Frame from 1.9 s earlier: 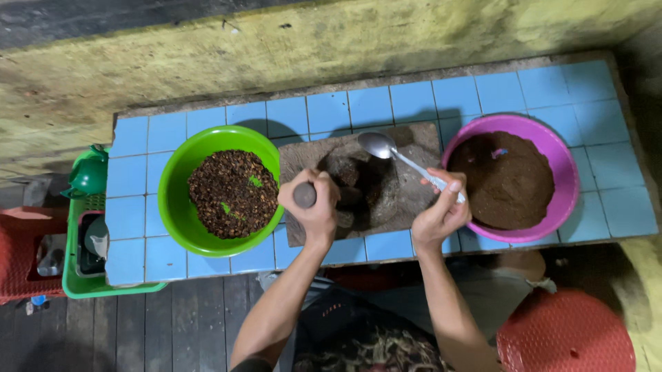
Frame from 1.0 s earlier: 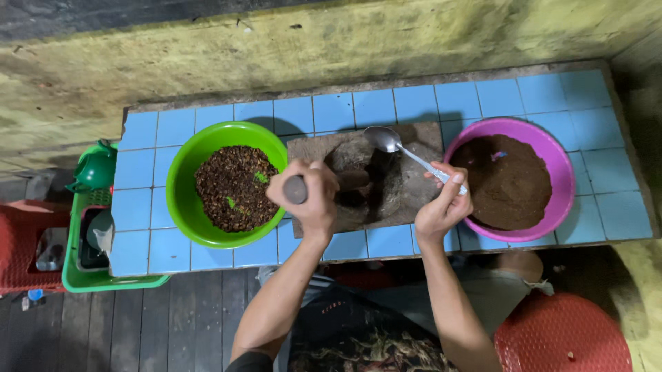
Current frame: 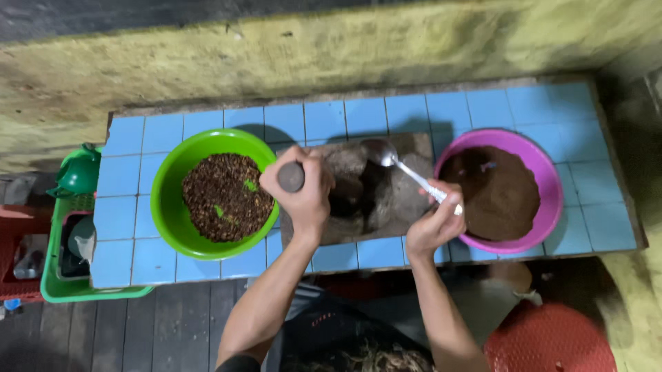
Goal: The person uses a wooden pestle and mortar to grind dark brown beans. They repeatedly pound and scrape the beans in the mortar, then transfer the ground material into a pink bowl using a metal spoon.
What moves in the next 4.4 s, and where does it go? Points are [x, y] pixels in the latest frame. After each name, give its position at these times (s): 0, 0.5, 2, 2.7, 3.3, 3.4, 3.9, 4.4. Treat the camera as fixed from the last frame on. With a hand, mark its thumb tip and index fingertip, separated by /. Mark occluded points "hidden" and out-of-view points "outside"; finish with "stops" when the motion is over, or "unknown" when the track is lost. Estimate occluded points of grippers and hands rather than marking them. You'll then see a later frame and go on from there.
dark wooden pestle: [329, 185] [322, 184] [330, 184] [322, 189] [300, 207] [288, 209] [284, 211] [281, 210]
metal spoon: [412, 175] [408, 173] [407, 174] [408, 173] [393, 185] [388, 182] [378, 200] [369, 211]
left hand: [320, 150]/[320, 183] [309, 152]/[312, 180] [332, 156]/[328, 179] [308, 159]/[313, 190] [273, 184]/[276, 214] [261, 187]/[264, 217] [225, 218]/[231, 239] [215, 213]/[221, 232]
right hand: [459, 196]/[428, 186] [455, 192]/[425, 184] [453, 191]/[423, 184] [453, 190]/[423, 182] [401, 187]/[391, 185] [389, 192]/[383, 182] [395, 205]/[385, 205] [380, 211]/[370, 215]

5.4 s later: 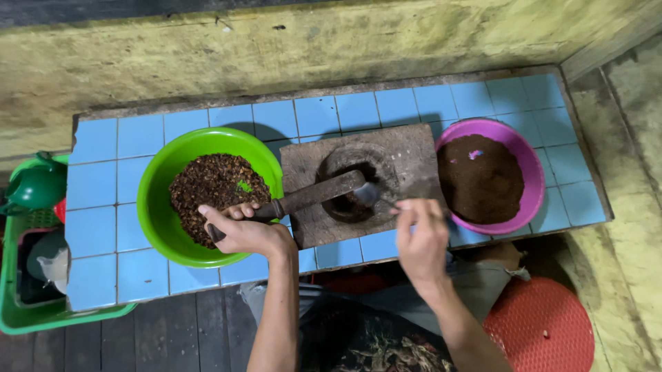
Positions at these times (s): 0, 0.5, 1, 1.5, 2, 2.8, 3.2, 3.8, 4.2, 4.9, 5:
metal spoon: [393, 206] [397, 197] [385, 184] [380, 191] [384, 183] [391, 203] [391, 203] [390, 192] [384, 183] [389, 198] [390, 186]
left hand: [202, 205]/[228, 218] [199, 209]/[227, 219] [194, 214]/[222, 219] [194, 219]/[220, 221] stops
right hand: [406, 206]/[397, 211] [404, 206]/[395, 210] [386, 194]/[383, 192] [380, 203]/[368, 200] [389, 197]/[380, 193] [396, 206]/[386, 202] [399, 205]/[390, 205] [393, 199]/[388, 196] [386, 185]/[383, 190] [391, 205]/[383, 201] [391, 195]/[386, 191]

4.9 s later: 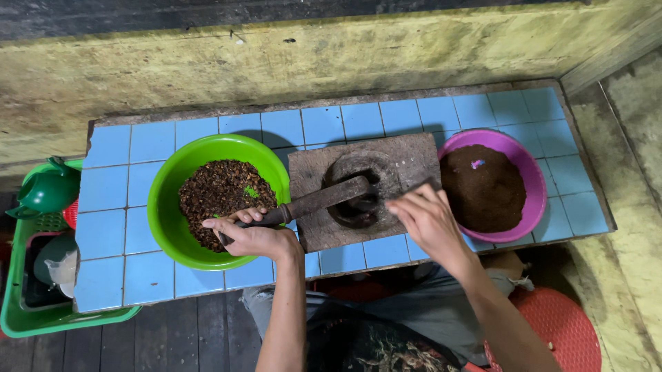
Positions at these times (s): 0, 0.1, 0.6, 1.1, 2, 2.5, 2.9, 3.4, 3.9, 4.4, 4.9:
dark wooden pestle: [301, 207] [301, 206] [301, 207] [301, 205] [301, 206] [302, 206] [302, 207] [332, 192] [370, 188] stops
metal spoon: [393, 204] [395, 192] [391, 200] [391, 198] [388, 186] [395, 207] [432, 185] [433, 159] [435, 168] stops
left hand: [207, 223]/[230, 223] [206, 223]/[230, 223] [207, 222]/[232, 224] [208, 222]/[231, 222] [209, 222]/[232, 223] [210, 223]/[234, 223] [212, 220]/[236, 223] [274, 156]/[296, 178] [359, 145]/[366, 173] [362, 151]/[370, 179] [358, 151]/[366, 175]
right hand: [395, 210]/[387, 207] [395, 201]/[390, 197] [391, 203]/[383, 201] [396, 196]/[390, 202] [390, 188]/[385, 191] [396, 213]/[390, 212] [461, 180]/[447, 190] [479, 167]/[445, 161] [480, 179]/[444, 173] [482, 181]/[445, 174] [483, 183]/[446, 174]

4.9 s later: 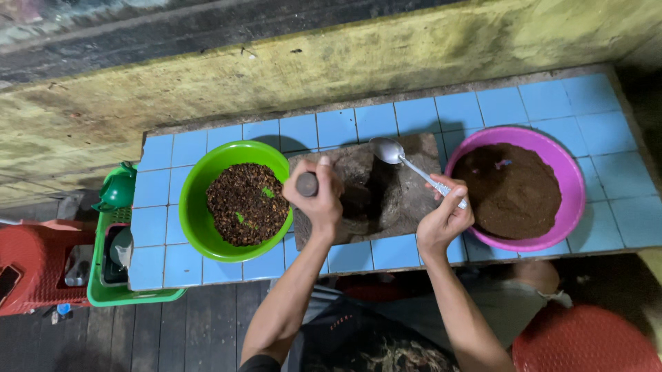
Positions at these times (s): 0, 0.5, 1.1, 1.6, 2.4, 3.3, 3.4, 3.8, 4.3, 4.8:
left hand: [326, 158]/[336, 180] [332, 159]/[338, 185] [321, 153]/[329, 181] [325, 161]/[330, 187] [321, 171]/[329, 195] [303, 162]/[317, 187] [318, 166]/[328, 188] [304, 154]/[317, 183] [330, 152]/[334, 182] [342, 149]/[342, 175]

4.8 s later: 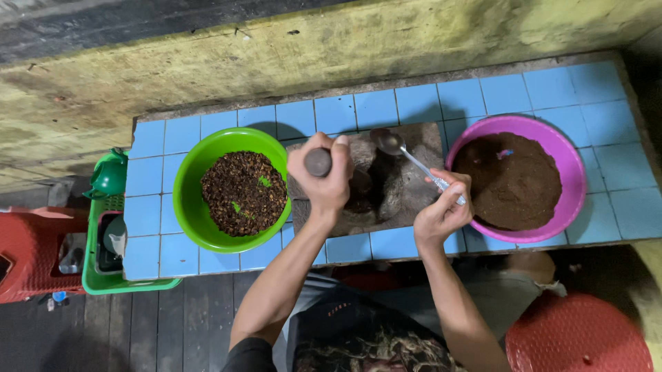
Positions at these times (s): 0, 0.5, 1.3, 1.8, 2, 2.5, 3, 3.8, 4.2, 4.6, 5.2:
dark wooden pestle: [342, 175] [340, 172] [343, 183] [340, 186] [334, 181] [327, 188] [329, 189] [333, 180] [336, 183] [345, 188] [342, 188]
left hand: [346, 138]/[346, 166] [340, 136]/[337, 162] [348, 150]/[348, 174] [340, 153]/[346, 177] [332, 148]/[337, 172] [319, 158]/[325, 183] [324, 157]/[328, 182] [331, 146]/[330, 179] [337, 146]/[340, 171] [353, 156]/[351, 179] [349, 156]/[344, 180]

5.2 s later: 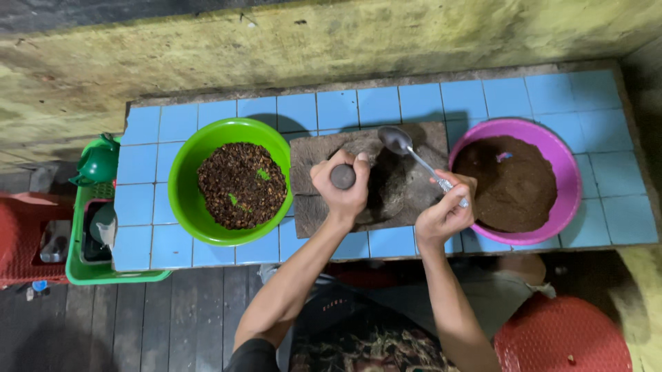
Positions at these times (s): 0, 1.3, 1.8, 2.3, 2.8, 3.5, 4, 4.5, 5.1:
dark wooden pestle: [351, 185] [350, 176] [345, 182] [332, 177] [335, 181] [337, 182] [335, 176] [330, 187] [291, 192]
metal spoon: [423, 163] [423, 164] [422, 165] [421, 164] [422, 165] [421, 163] [419, 162] [415, 162] [387, 204]
left hand: [359, 153]/[353, 177] [357, 143]/[351, 172] [337, 146]/[341, 175] [317, 138]/[329, 161] [323, 145]/[330, 166] [318, 148]/[330, 178] [321, 142]/[329, 167] [324, 152]/[329, 174] [239, 178]/[248, 199]
right hand: [465, 184]/[435, 171] [464, 185]/[434, 172] [464, 185]/[434, 172] [463, 186]/[434, 173] [464, 185]/[435, 172] [462, 184]/[434, 171] [461, 184]/[432, 170] [458, 180]/[429, 171] [392, 200]/[388, 204]

